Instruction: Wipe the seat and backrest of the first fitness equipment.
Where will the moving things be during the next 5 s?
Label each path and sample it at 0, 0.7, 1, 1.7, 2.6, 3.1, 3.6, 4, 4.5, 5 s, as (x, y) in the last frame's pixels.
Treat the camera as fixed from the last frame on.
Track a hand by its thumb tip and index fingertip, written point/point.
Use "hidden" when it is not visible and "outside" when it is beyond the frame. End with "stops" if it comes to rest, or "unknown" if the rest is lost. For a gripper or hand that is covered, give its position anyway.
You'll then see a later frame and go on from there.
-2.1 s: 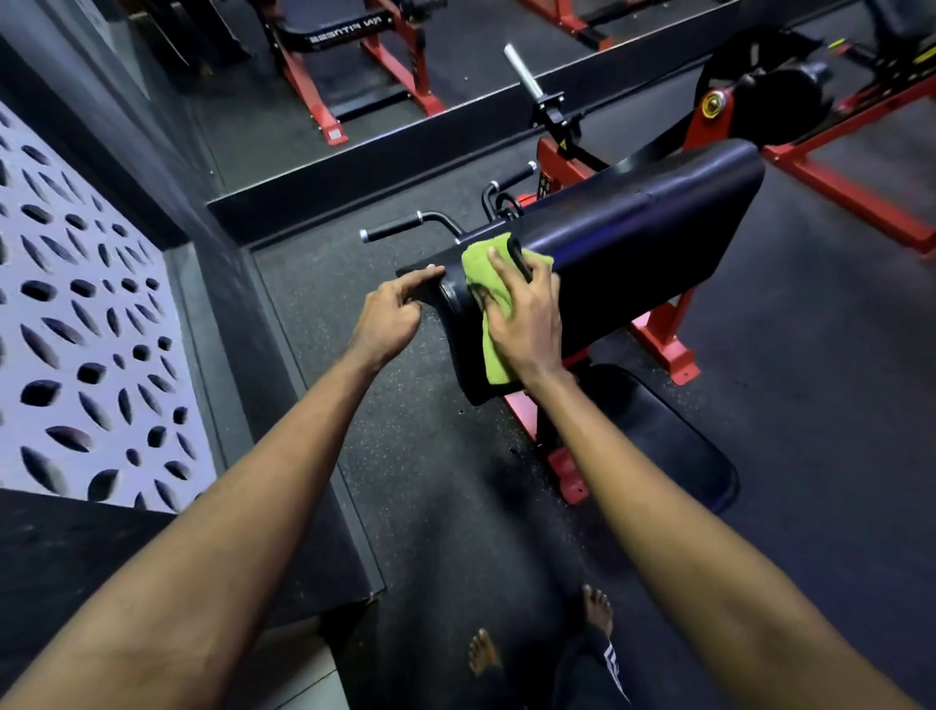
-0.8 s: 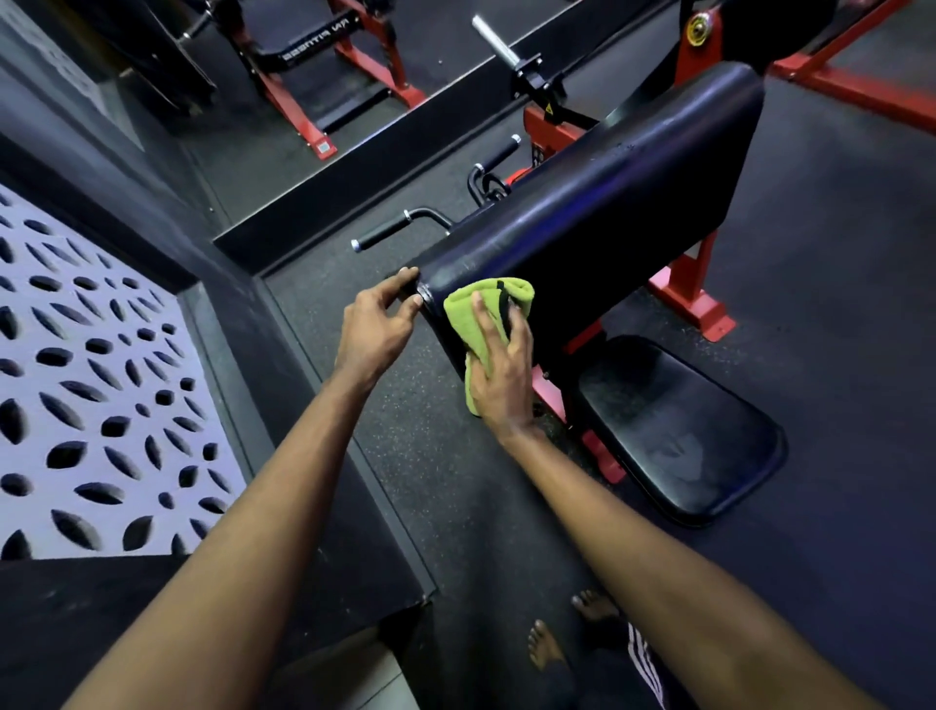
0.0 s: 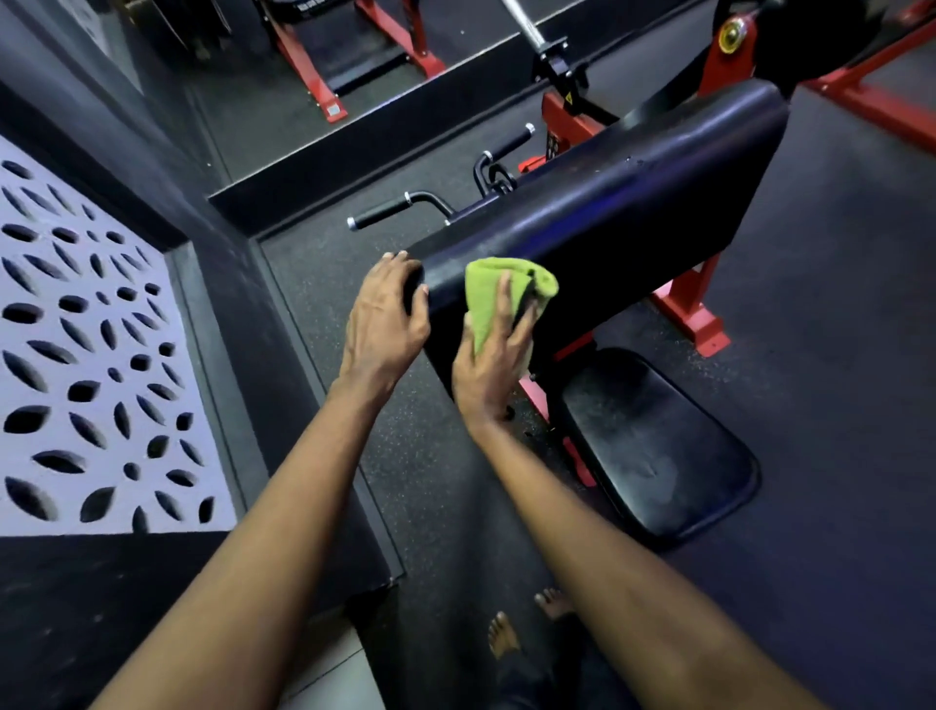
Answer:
green microfiber cloth: (502, 300) (528, 337) (555, 323) (550, 335) (541, 252) (576, 234) (625, 243) (610, 303) (612, 315) (654, 264)
left hand: (420, 290)/(414, 265) (463, 258)/(458, 229) (463, 257)/(460, 230) (468, 232)/(465, 241) (466, 231)/(460, 250) (469, 230)/(463, 251) (523, 196)/(526, 205) (587, 185)/(575, 164) (593, 179)/(583, 160) (590, 177)/(582, 158)
right hand: (472, 317)/(511, 280) (524, 332)/(564, 310) (550, 313)/(592, 307) (557, 315)/(595, 307) (519, 262)/(550, 216) (551, 238)/(592, 199) (615, 232)/(663, 222) (619, 285)/(649, 287) (637, 295)/(650, 309) (661, 247)/(694, 249)

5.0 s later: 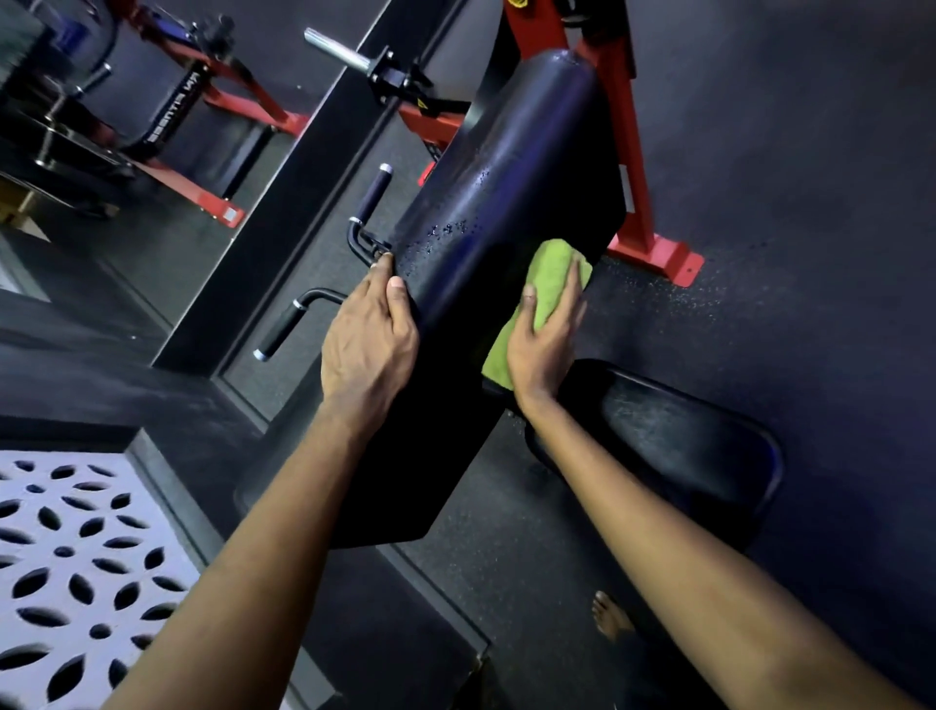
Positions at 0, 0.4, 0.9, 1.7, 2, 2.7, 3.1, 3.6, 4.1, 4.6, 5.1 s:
green microfiber cloth: (538, 305) (491, 246) (500, 223) (565, 225) (565, 166) (587, 174) (595, 170) (609, 214) (604, 184) (617, 162) (631, 182)
left hand: (395, 280)/(384, 250) (396, 279)/(385, 252) (395, 281)/(384, 253) (456, 184)/(450, 209) (459, 181)/(452, 209) (480, 171)/(463, 153) (510, 134)/(488, 157) (507, 136)/(483, 157) (507, 136)/(481, 147) (542, 69)/(511, 87) (556, 58)/(512, 76)
right hand: (533, 286)/(575, 264) (473, 256)/(490, 198) (502, 229)/(508, 161) (548, 208)/(593, 170) (546, 154)/(582, 111) (574, 165)/(614, 126) (593, 150)/(626, 119) (608, 190)/(643, 175) (600, 165)/(632, 135) (611, 142)/(626, 109) (610, 146)/(607, 138)

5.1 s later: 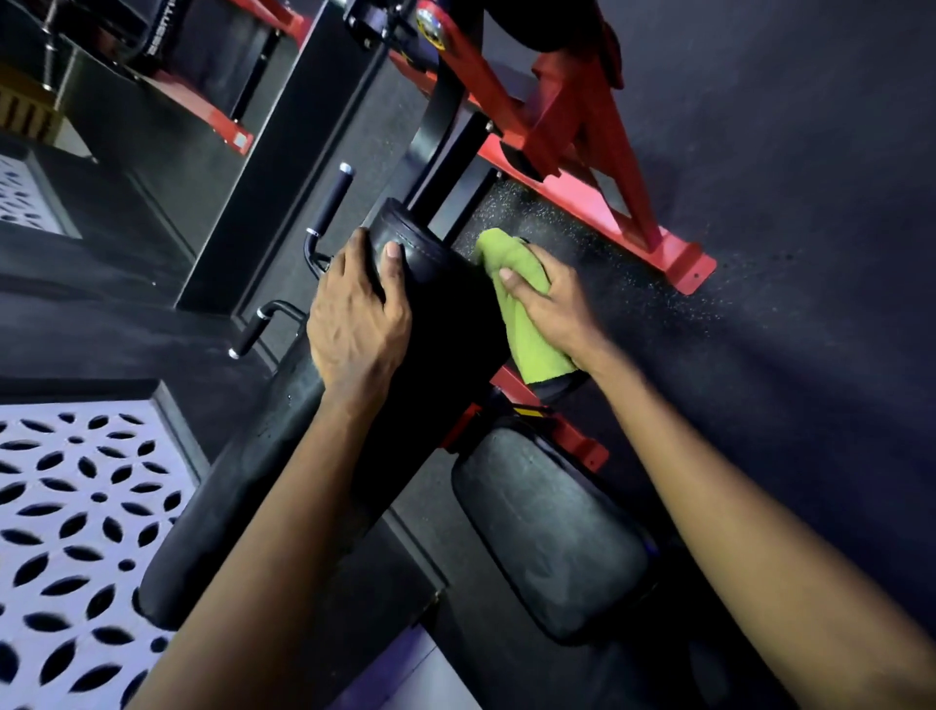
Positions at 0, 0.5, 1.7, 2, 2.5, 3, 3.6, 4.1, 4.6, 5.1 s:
green microfiber cloth: (525, 312) (550, 323) (531, 294) (471, 247) (446, 227) (438, 215) (428, 217) (412, 201) (389, 191) (389, 249)
left hand: (389, 246)/(365, 230) (387, 244)/(363, 233) (343, 244)/(349, 238) (344, 246)/(349, 244) (349, 248)/(348, 243) (343, 241)/(345, 242) (343, 246)/(344, 242) (344, 250)/(341, 244) (303, 358)/(285, 363) (296, 426)/(256, 445)
right hand: (499, 278)/(513, 249) (525, 286)/(519, 277) (495, 264)/(495, 255) (433, 230)/(421, 191) (409, 215)/(395, 183) (408, 212)/(388, 184) (401, 202)/(400, 201) (375, 201)/(359, 191) (350, 224)/(327, 225) (421, 269)/(373, 311)

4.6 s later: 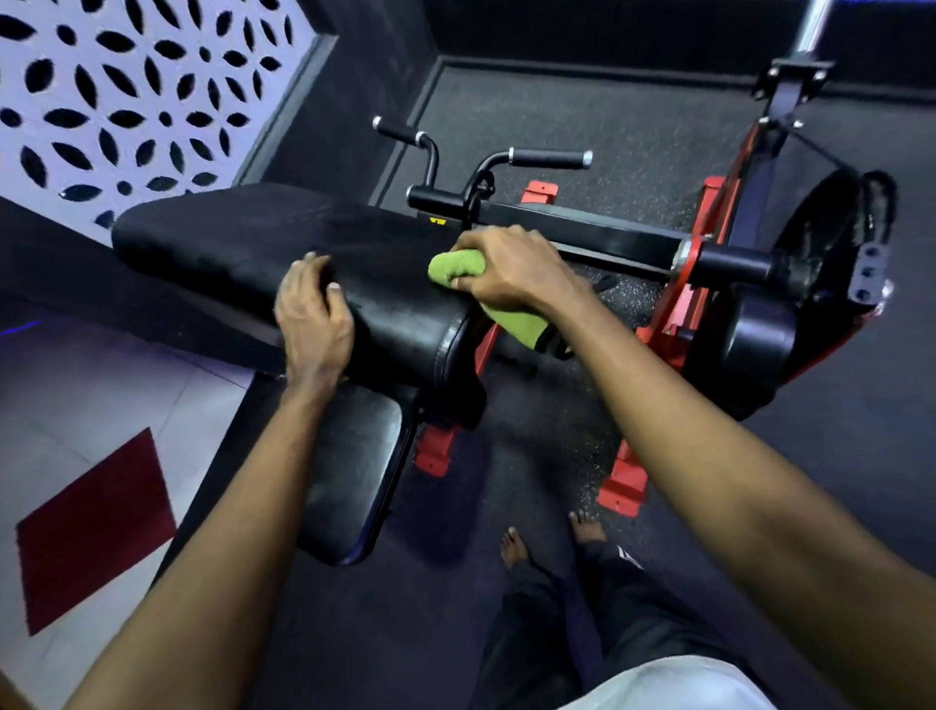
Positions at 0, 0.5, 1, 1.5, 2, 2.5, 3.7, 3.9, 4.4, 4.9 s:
green microfiber cloth: (497, 297) (428, 340) (375, 328) (336, 318) (299, 291) (286, 272) (155, 253) (163, 255) (140, 247) (229, 214)
left hand: (332, 288)/(329, 266) (286, 300)/(260, 271) (258, 305)/(242, 271) (270, 331)/(225, 303) (270, 320)/(224, 302) (277, 322)/(242, 311) (258, 310)/(221, 304) (237, 303)/(203, 298) (220, 287)/(193, 294) (194, 264)/(168, 270)
right hand: (448, 284)/(450, 253) (421, 373)/(374, 348) (375, 370)/(327, 340) (333, 336)/(281, 306) (285, 299)/(244, 270) (276, 290)/(228, 278) (162, 270)/(120, 253) (174, 275)/(131, 265) (138, 275)/(110, 269) (201, 205)/(194, 184)

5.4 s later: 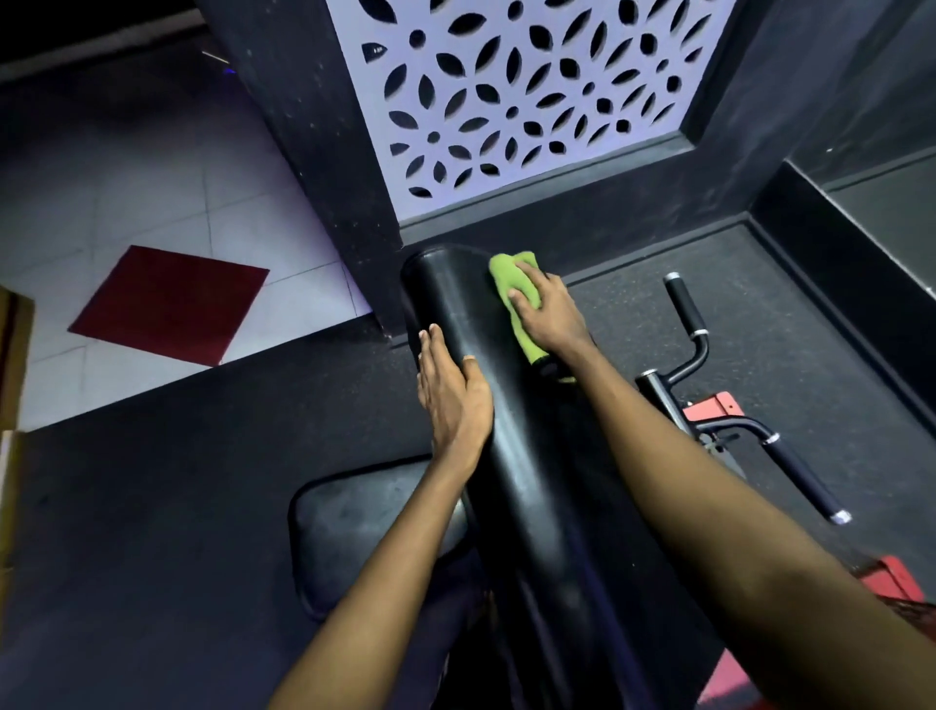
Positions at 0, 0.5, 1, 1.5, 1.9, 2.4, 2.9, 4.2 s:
green microfiber cloth: (522, 306) (546, 327) (505, 282) (490, 272) (532, 286) (573, 318) (585, 330) (617, 455)
left hand: (465, 357)/(432, 325) (462, 306)/(438, 274) (465, 304)/(442, 269) (468, 304)/(442, 266) (472, 304)/(458, 263) (497, 296)/(485, 259) (496, 296)/(488, 262) (498, 297)/(493, 269)
right hand: (515, 298)/(522, 271) (537, 309)/(540, 282) (503, 272)/(502, 242) (482, 266)/(478, 235) (527, 269)/(528, 248) (568, 300)/(573, 281) (584, 313)/(590, 298) (609, 431)/(623, 401)

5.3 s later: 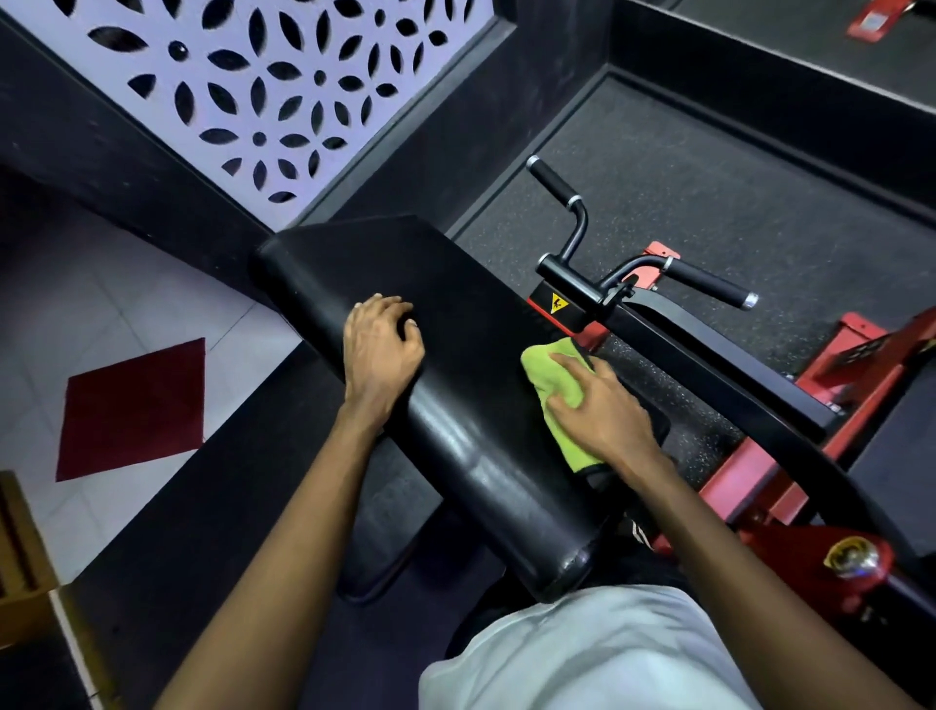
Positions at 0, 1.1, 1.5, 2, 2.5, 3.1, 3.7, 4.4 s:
green microfiber cloth: (565, 401) (619, 435) (564, 379) (521, 335) (563, 356) (575, 354) (617, 385) (551, 328)
left hand: (407, 324)/(407, 310) (445, 319)/(440, 312) (450, 318)/(443, 309) (449, 319)/(441, 305) (450, 321)/(442, 308) (511, 325)/(487, 302) (520, 314)/(493, 280) (468, 274)/(441, 256)
right hand: (551, 396)/(551, 353) (607, 421)/(610, 382) (555, 371)/(556, 337) (502, 319)/(500, 298) (544, 332)/(544, 312) (559, 327)/(558, 308) (595, 344)/(596, 335) (543, 299)/(546, 288)

